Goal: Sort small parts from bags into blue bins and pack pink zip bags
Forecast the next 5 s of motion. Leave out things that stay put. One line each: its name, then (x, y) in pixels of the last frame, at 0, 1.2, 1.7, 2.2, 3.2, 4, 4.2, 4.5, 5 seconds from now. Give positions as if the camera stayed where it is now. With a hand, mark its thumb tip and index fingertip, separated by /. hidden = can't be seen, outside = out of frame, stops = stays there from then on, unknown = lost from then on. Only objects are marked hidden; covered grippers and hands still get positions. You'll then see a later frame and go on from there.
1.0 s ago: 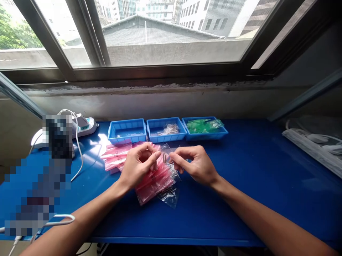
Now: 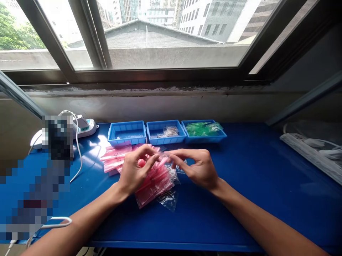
small clear bag of metal parts: hidden (181, 164) (173, 155) (165, 156) (163, 156) (165, 158) (166, 156) (163, 155) (163, 151)
left hand: (159, 155)/(158, 159) (160, 155)/(161, 165) (160, 155)/(161, 164) (163, 157)/(161, 164) (159, 157)/(160, 157) (163, 156)/(157, 166) (163, 156)/(158, 165) (161, 156)/(160, 159) (154, 154)/(161, 148)
right hand: (169, 157)/(163, 157) (181, 167)/(182, 160) (176, 156)/(183, 156) (163, 161)/(168, 158) (167, 157)/(162, 154) (169, 154)/(169, 164) (168, 153)/(169, 164) (169, 153)/(165, 156) (171, 156)/(164, 151)

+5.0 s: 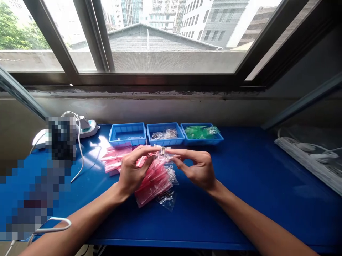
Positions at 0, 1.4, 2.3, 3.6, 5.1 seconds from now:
small clear bag of metal parts: hidden (171, 171) (163, 158) stops
left hand: (154, 155)/(161, 150) (157, 154)/(160, 157) (162, 155)/(158, 159) (158, 158)/(162, 154) (157, 156)/(158, 159)
right hand: (170, 157)/(164, 153) (170, 167)/(176, 171) (167, 158)/(166, 160) (171, 159)/(164, 153) (168, 159)/(164, 157)

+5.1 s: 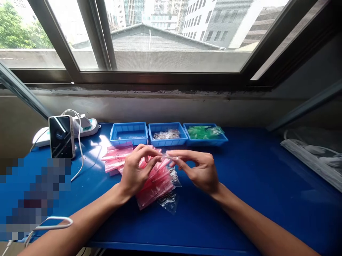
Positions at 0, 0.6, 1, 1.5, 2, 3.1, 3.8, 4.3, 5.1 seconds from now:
small clear bag of metal parts: (167, 158) (172, 134) hidden hidden hidden hidden hidden hidden hidden
small clear bag of metal parts: hidden hidden (172, 172) (176, 155) (166, 156) (168, 156) (167, 161) (165, 160) (165, 158)
left hand: (160, 156)/(160, 159) (156, 150)/(159, 156) (158, 153)/(160, 161) (159, 153)/(161, 161) (165, 158)/(162, 164) (158, 159)/(163, 154) (166, 158)/(158, 168) (163, 158)/(161, 162) (160, 153)/(159, 159)
right hand: (171, 159)/(167, 157) (178, 136)/(173, 133) (170, 172)/(171, 169) (176, 157)/(185, 157) (168, 158)/(170, 155) (172, 160)/(168, 155) (168, 161)/(173, 167) (169, 158)/(168, 158) (168, 157)/(171, 167)

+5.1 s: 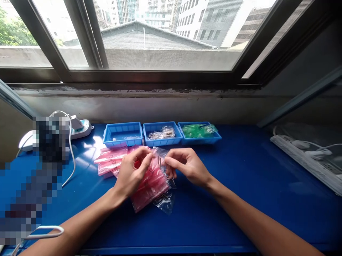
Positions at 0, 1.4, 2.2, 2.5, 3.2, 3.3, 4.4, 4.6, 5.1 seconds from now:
left hand: (154, 154)/(154, 160) (154, 155)/(157, 162) (158, 159)/(157, 165) (157, 161)/(159, 161) (153, 160)/(159, 155) (153, 160)/(159, 156) (153, 159)/(157, 156) (151, 158)/(157, 153) (153, 155)/(152, 163)
right hand: (163, 158)/(165, 168) (170, 163)/(168, 162) (162, 159)/(164, 163) (164, 160)/(162, 160) (168, 160)/(162, 152) (169, 160)/(162, 153) (168, 159)/(163, 155) (168, 161)/(162, 152) (162, 163)/(161, 169)

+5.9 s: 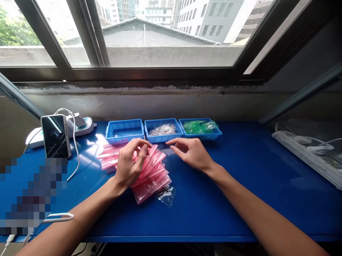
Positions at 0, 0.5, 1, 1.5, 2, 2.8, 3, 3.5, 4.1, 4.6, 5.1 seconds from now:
small clear bag of metal parts: (167, 151) (164, 150) (167, 141) (160, 149) (161, 151) (162, 153) (162, 153) (161, 150) (164, 141) hidden hidden
left hand: (147, 145)/(151, 149) (149, 148)/(153, 153) (152, 147)/(154, 149) (158, 151)/(155, 157) (158, 153)/(157, 154) (159, 154)/(154, 161) (161, 153)/(153, 162) (155, 153)/(158, 148) (147, 144)/(149, 153) (150, 147)/(152, 159) (153, 149)/(154, 161)
right hand: (169, 147)/(165, 146) (163, 150)/(158, 147) (171, 141)/(174, 146) (165, 151)/(165, 154) (165, 152)/(161, 153) (165, 153)/(167, 161) (164, 152)/(166, 161) (165, 154)/(160, 147) (168, 140)/(166, 146) (167, 163)/(163, 162) (166, 167)/(165, 169)

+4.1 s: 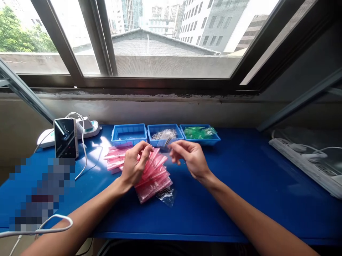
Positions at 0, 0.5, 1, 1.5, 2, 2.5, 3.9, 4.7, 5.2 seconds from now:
small clear bag of metal parts: hidden hidden (166, 169) (170, 150) (165, 153) (164, 156) (165, 157) (165, 151) (165, 148)
left hand: (151, 146)/(152, 155) (154, 149)/(155, 161) (156, 151)/(156, 163) (160, 153)/(161, 154) (163, 154)/(160, 158) (164, 155)/(159, 160) (163, 155)/(160, 164) (157, 155)/(163, 151) (155, 148)/(158, 151)
right hand: (170, 143)/(168, 149) (169, 165)/(165, 164) (168, 168)/(167, 170) (171, 151)/(175, 153) (169, 153)/(171, 156) (165, 159)/(165, 163) (168, 157)/(167, 164) (172, 156)/(165, 152) (170, 148)/(168, 155)

